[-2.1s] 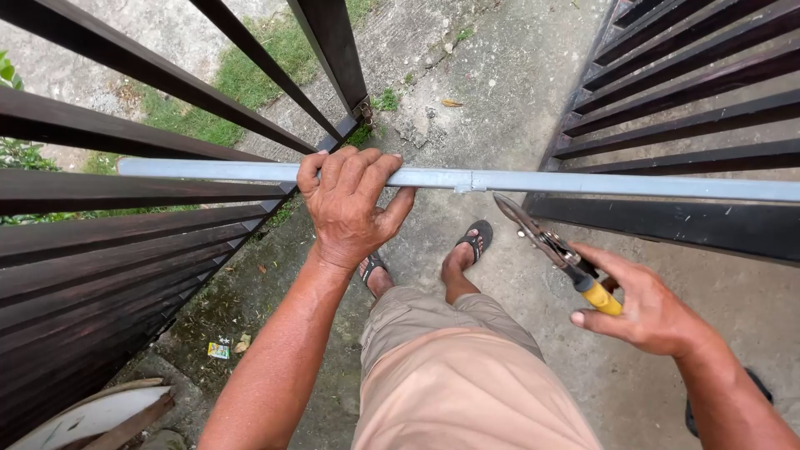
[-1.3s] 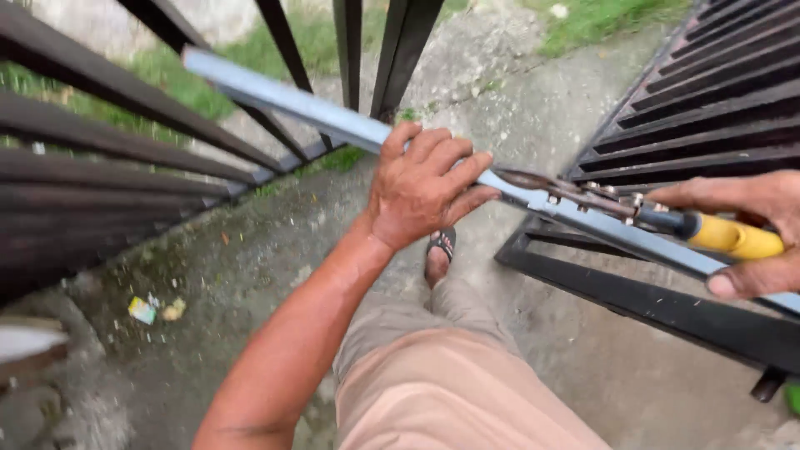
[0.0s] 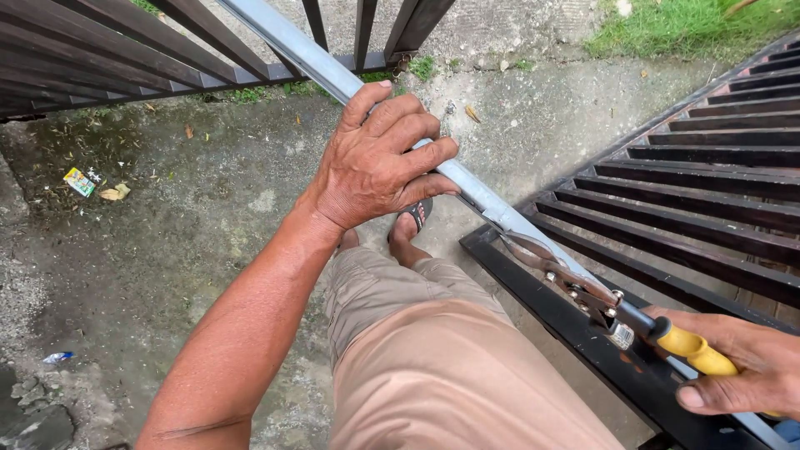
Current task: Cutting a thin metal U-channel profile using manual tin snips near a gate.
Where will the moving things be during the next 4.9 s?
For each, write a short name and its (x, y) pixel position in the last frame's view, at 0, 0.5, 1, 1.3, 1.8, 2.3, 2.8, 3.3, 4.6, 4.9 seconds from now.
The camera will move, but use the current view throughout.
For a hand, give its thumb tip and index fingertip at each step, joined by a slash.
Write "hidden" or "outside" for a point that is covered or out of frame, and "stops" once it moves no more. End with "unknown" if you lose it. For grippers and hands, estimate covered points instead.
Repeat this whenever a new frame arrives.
yellow and black tin snips: (619, 310) (609, 312) (592, 311) (582, 305) (575, 304) (595, 310) (605, 313) (598, 303) (588, 306) (582, 308)
left hand: (461, 187)/(449, 148) (469, 187)/(457, 144) (469, 186)/(458, 143) (469, 183)/(457, 143) (467, 182)/(452, 145) (466, 185)/(453, 145) (464, 185)/(449, 146) (467, 182)/(455, 146) (449, 223)/(439, 157) (453, 172)/(434, 159)
right hand: (675, 395)/(622, 325) (661, 393)/(628, 325) (652, 392)/(599, 347) (612, 381)/(575, 363) (599, 387)/(564, 317) (642, 391)/(614, 329) (651, 397)/(605, 316) (636, 382)/(595, 310) (623, 381)/(574, 328) (616, 383)/(568, 332)

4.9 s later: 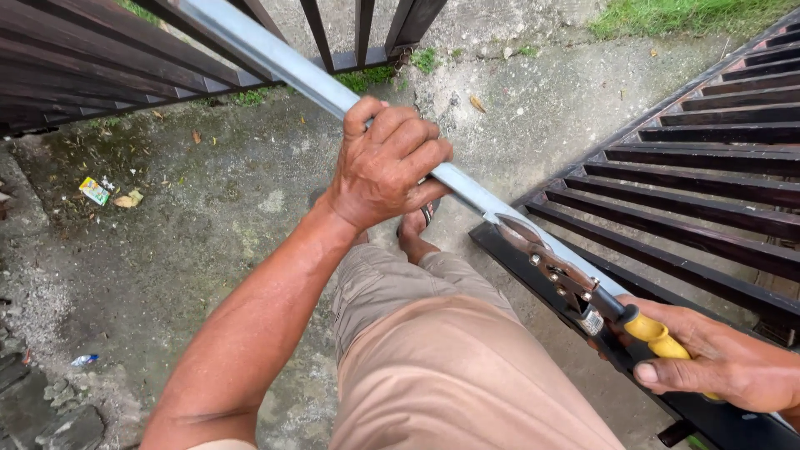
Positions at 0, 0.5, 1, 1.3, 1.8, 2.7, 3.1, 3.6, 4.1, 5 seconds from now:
long metal U-channel: (490, 206) (493, 201) (494, 198) (498, 194) (503, 193) (499, 191) (496, 194) (495, 194) (495, 195) (489, 199)
yellow and black tin snips: (598, 297) (598, 295) (602, 292) (608, 292) (605, 294) (617, 286) (615, 286) (612, 287) (611, 286) (604, 290)
left hand: (462, 166)/(442, 154) (461, 149)/(445, 149) (462, 144)/(445, 147) (464, 139)/(447, 143) (470, 134)/(453, 139) (464, 136)/(449, 143) (462, 138)/(447, 146) (458, 141)/(446, 146) (458, 142)/(446, 147) (455, 146)/(440, 153)
right hand: (635, 373)/(583, 322) (624, 368)/(594, 326) (631, 375)/(604, 320) (643, 384)/(611, 328) (652, 382)/(606, 293) (665, 373)/(607, 309) (652, 366)/(604, 325) (646, 364)/(605, 325) (640, 361)/(624, 345) (627, 367)/(614, 346)

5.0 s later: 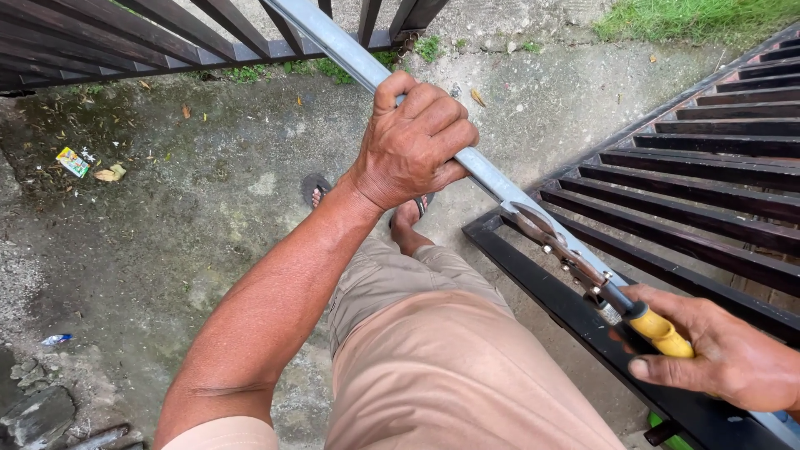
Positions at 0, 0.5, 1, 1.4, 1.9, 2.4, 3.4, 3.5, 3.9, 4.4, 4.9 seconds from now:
long metal U-channel: (508, 191) (512, 190) (516, 186) (531, 184) (528, 185) (517, 187) (510, 180) (514, 180) (514, 178) (518, 181) (496, 208)
yellow and black tin snips: (608, 290) (611, 286) (621, 284) (638, 291) (630, 289) (625, 279) (596, 277) (595, 277) (589, 275) (543, 310) (415, 294)
left hand: (477, 135)/(460, 141) (477, 129)/(464, 135) (480, 121)/(467, 130) (492, 109)/(480, 120) (493, 115)/(476, 127) (477, 119)/(467, 133) (483, 125)/(466, 130) (485, 127)/(469, 128) (490, 130)/(471, 124) (484, 126)/(472, 124) (444, 154)/(448, 149)
right hand: (627, 366)/(615, 345) (630, 365)/(608, 324) (656, 369)/(608, 318) (678, 376)/(620, 327) (676, 376)/(616, 329) (669, 366)/(632, 321) (612, 354)/(597, 323) (608, 354)/(585, 295) (598, 344)/(594, 285) (539, 389)/(532, 321) (367, 320)/(437, 305)

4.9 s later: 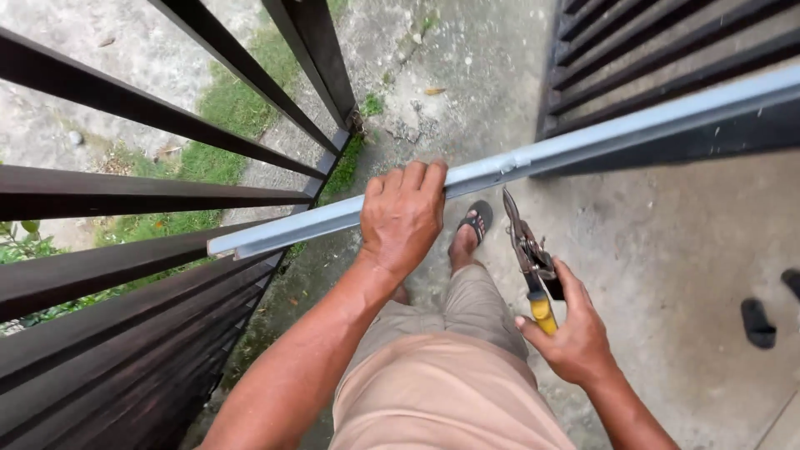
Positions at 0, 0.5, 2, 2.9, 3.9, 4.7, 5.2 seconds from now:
long metal U-channel: (506, 166) (517, 178) (511, 178) (514, 159) (509, 150) (500, 156) (499, 158)
yellow and black tin snips: (532, 269) (515, 267) (527, 249) (530, 267) (528, 251) (531, 234) (543, 258)
left hand: (438, 176)/(437, 170) (442, 198)/(440, 191) (428, 201)/(434, 193) (428, 177)/(432, 171) (427, 169)/(434, 160) (426, 176)/(429, 165) (430, 169)/(430, 167)
right hand: (520, 319)/(557, 260) (498, 314)/(548, 262) (541, 275)/(573, 262) (568, 361)/(472, 311) (574, 337)/(474, 297) (549, 277)/(569, 235) (546, 312)/(561, 272)

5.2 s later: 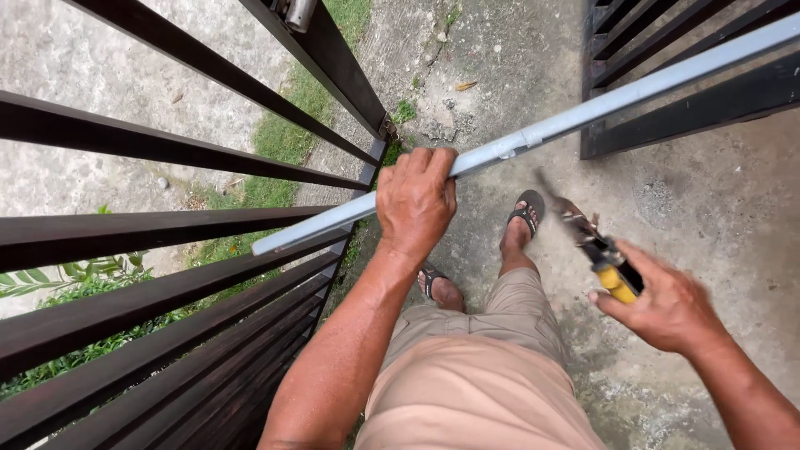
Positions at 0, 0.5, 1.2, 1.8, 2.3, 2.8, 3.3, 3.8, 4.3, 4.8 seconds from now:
long metal U-channel: (516, 141) (520, 135) (521, 133) (520, 132) (524, 124) (521, 120) (522, 150) (580, 182) (584, 238) (576, 250)
yellow and black tin snips: (590, 240) (556, 241) (546, 244) (585, 267) (612, 240) (700, 171) (669, 176) (588, 317) (560, 372) (543, 388)
left hand: (446, 162)/(446, 161) (448, 165)/(447, 155) (447, 168)/(449, 157) (444, 161)/(443, 151) (451, 148)/(443, 151) (444, 146)/(441, 145) (446, 187)/(441, 184) (471, 262)/(506, 199) (530, 286)/(540, 245) (539, 292)/(547, 253)
right hand: (599, 298)/(613, 253) (554, 310)/(553, 243) (554, 314)/(531, 271) (590, 329)/(602, 258) (648, 306)/(650, 216) (760, 240)/(701, 153) (722, 249)/(683, 176) (555, 397)/(547, 329) (500, 427)/(520, 370) (492, 449)/(498, 387)

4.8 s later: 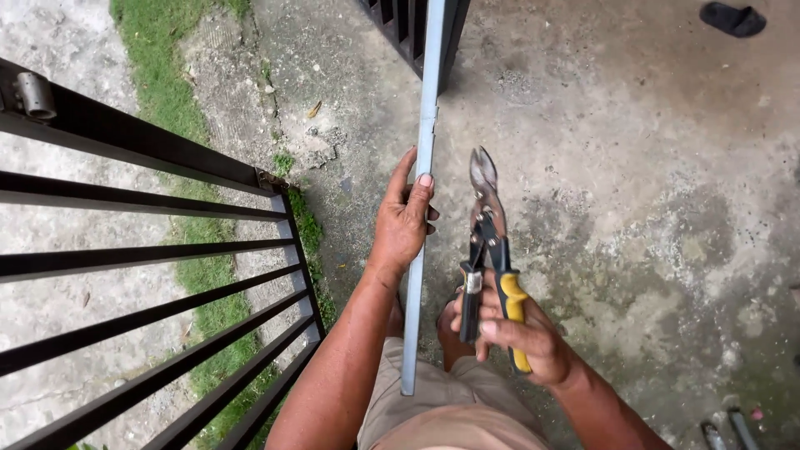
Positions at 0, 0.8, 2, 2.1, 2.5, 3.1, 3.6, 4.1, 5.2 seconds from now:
long metal U-channel: (428, 125) (423, 135) (428, 127) (429, 123) (427, 131) (433, 138) stops
yellow and black tin snips: (490, 247) (459, 229) (445, 214) (446, 212) (439, 230) (448, 247) (457, 257) (457, 252) (479, 227)
left hand: (428, 178)/(417, 149) (416, 186)/(415, 162) (441, 211)/(435, 190) (439, 210)/(435, 191) (424, 214)/(435, 200) (435, 222)/(442, 210) (449, 215)/(451, 205) (445, 211)/(449, 205) (437, 214)/(434, 196)
right hand: (486, 327)/(464, 281) (449, 289)/(445, 260) (429, 287)/(498, 218) (429, 295)/(497, 220) (481, 277)/(471, 255) (449, 323)/(440, 265) (433, 333)/(463, 265) (438, 322)/(463, 243) (504, 284)/(490, 219)

